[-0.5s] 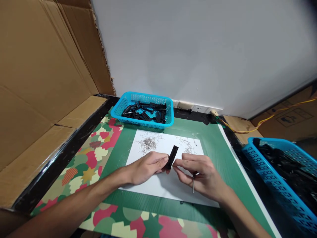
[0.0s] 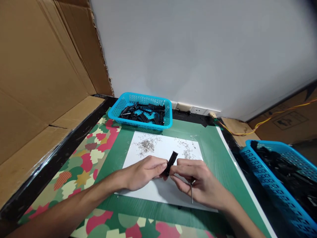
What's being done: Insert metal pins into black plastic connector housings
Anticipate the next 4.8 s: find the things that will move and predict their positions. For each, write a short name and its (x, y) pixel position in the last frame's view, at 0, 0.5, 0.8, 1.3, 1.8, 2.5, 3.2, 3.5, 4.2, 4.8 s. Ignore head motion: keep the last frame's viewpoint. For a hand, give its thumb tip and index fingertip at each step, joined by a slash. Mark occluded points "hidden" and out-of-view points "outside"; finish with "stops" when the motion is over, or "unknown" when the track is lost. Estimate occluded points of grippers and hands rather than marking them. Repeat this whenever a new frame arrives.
black plastic connector housing: (171, 164) (171, 163) (171, 164) (170, 161) (168, 154) (166, 154) (174, 159) (175, 154) (171, 151) (174, 156)
thin metal tool: (192, 191) (191, 189) (190, 187) (187, 181) (183, 175) (181, 177) (186, 174) (187, 169) (181, 168) (180, 173)
left hand: (171, 163)/(159, 177) (171, 164)/(160, 177) (171, 164)/(162, 178) (170, 162)/(160, 176) (167, 157)/(164, 170) (166, 155)/(163, 170) (168, 157)/(170, 160) (166, 166)/(168, 155) (160, 157)/(165, 156) (162, 160)/(168, 158)
right hand: (175, 176)/(166, 178) (175, 175)/(167, 177) (174, 175)/(169, 176) (174, 172)/(169, 175) (172, 166)/(168, 167) (174, 165)/(169, 157) (189, 158)/(176, 153) (189, 155)/(178, 150) (177, 161)/(172, 154) (179, 162)/(171, 160)

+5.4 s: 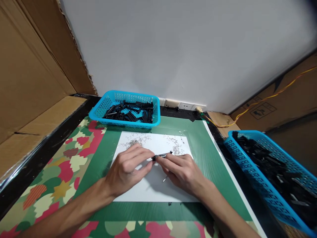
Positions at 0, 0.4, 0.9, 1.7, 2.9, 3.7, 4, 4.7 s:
black plastic connector housing: (162, 156) (162, 152) (164, 158) (159, 155) (153, 158) (152, 158) (155, 155) (155, 150)
thin metal tool: (166, 178) (168, 176) (169, 183) hidden hidden (163, 150) (174, 141) hidden
left hand: (150, 160)/(157, 157) (150, 158)/(156, 153) (152, 162)/(157, 157) (151, 159)/(155, 158) (153, 159)/(153, 164) (151, 160)/(153, 162) (151, 158)/(152, 158) (151, 153)/(153, 148)
right hand: (166, 163)/(157, 161) (166, 160)/(159, 159) (168, 165)/(159, 162) (176, 154)/(166, 148) (158, 152)/(159, 156) (158, 152)/(158, 160) (168, 144)/(167, 146) (175, 146)/(172, 146)

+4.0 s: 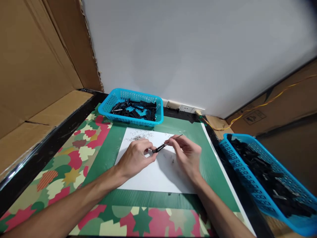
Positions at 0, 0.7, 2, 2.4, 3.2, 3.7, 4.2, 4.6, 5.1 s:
black plastic connector housing: (158, 149) (158, 145) (159, 142) (162, 145) (157, 141) (136, 124) (136, 124) (137, 125) (144, 134)
thin metal tool: (177, 138) hidden (174, 147) (173, 148) (172, 150) (177, 155) (164, 141) (157, 133) hidden
left hand: (154, 152)/(156, 152) (155, 147)/(157, 143) (162, 150)/(160, 148) (165, 151)/(163, 153) (159, 144)/(158, 148) (135, 124)/(136, 129) (134, 123)/(140, 122) (134, 123)/(141, 121) (140, 126)/(147, 134)
right hand: (172, 139)/(170, 142) (177, 143)/(174, 143) (169, 147)/(166, 143) (167, 148)/(167, 144) (169, 149)/(166, 151) (174, 155)/(173, 159) (157, 137)/(154, 137) (154, 135)/(154, 135) (160, 136)/(160, 137)

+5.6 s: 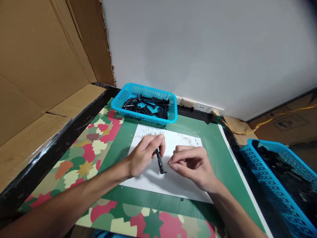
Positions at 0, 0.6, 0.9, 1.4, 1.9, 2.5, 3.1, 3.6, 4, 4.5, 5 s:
black plastic connector housing: (159, 160) (154, 165) (152, 166) (153, 166) (153, 163) (153, 165) (155, 168) (154, 166) (157, 155) (166, 145) (168, 152)
thin metal tool: hidden (178, 176) (175, 178) (172, 184) (171, 186) (170, 186) (169, 189) (168, 184) hidden hidden hidden
left hand: (163, 135)/(161, 156) (161, 136)/(156, 160) (161, 138)/(155, 162) (161, 137)/(155, 161) (161, 136)/(156, 159) (161, 137)/(155, 160) (166, 140)/(158, 164) (165, 138)/(157, 162) (159, 133)/(156, 150) (170, 148)/(172, 145) (170, 157)/(171, 153)
right hand: (171, 167)/(169, 167) (163, 176)/(156, 177) (163, 177)/(155, 180) (162, 177)/(156, 182) (161, 176)/(156, 181) (161, 177)/(155, 183) (164, 181)/(158, 184) (163, 180)/(156, 180) (161, 172)/(163, 158) (176, 148)/(172, 142) (185, 140)/(176, 139)

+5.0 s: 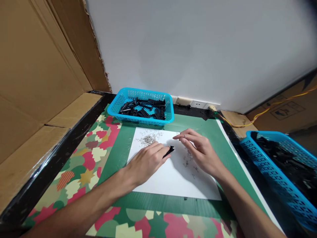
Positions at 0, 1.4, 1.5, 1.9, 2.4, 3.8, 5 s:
thin metal tool: hidden (180, 141) (180, 141) (181, 143) (188, 138) hidden (179, 150)
left hand: (169, 156)/(171, 152) (170, 158)/(172, 153) (170, 158)/(171, 154) (170, 157)/(172, 153) (169, 152)/(174, 144) (145, 112)/(140, 111) (147, 117)/(144, 111)
right hand: (182, 138)/(174, 139) (178, 139)/(177, 146) (178, 139)/(176, 146) (178, 141)/(178, 151) (187, 138)/(182, 142) (267, 169)/(262, 164) (184, 151)/(180, 153)

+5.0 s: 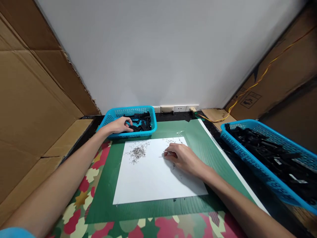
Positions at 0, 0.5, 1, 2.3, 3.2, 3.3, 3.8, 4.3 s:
black plastic connector housing: hidden (129, 125) (134, 129) (152, 162) (153, 159) (153, 158) (150, 149) (153, 152)
thin metal tool: (165, 155) (164, 156) (166, 153) (162, 156) (163, 172) (166, 169) (167, 162) (169, 168)
left hand: (134, 131)/(131, 126) (133, 128)/(128, 123) (136, 131)/(135, 129) (156, 162)/(158, 165) (154, 160)/(156, 165) (153, 159)/(157, 163) (149, 155)/(153, 146) (148, 160)/(156, 152)
right hand: (169, 155)/(166, 158) (167, 157)/(164, 159) (168, 156)/(166, 158) (155, 159)/(157, 164) (161, 165)/(156, 164) (162, 162)/(158, 162) (161, 157)/(162, 159) (161, 161)/(161, 163)

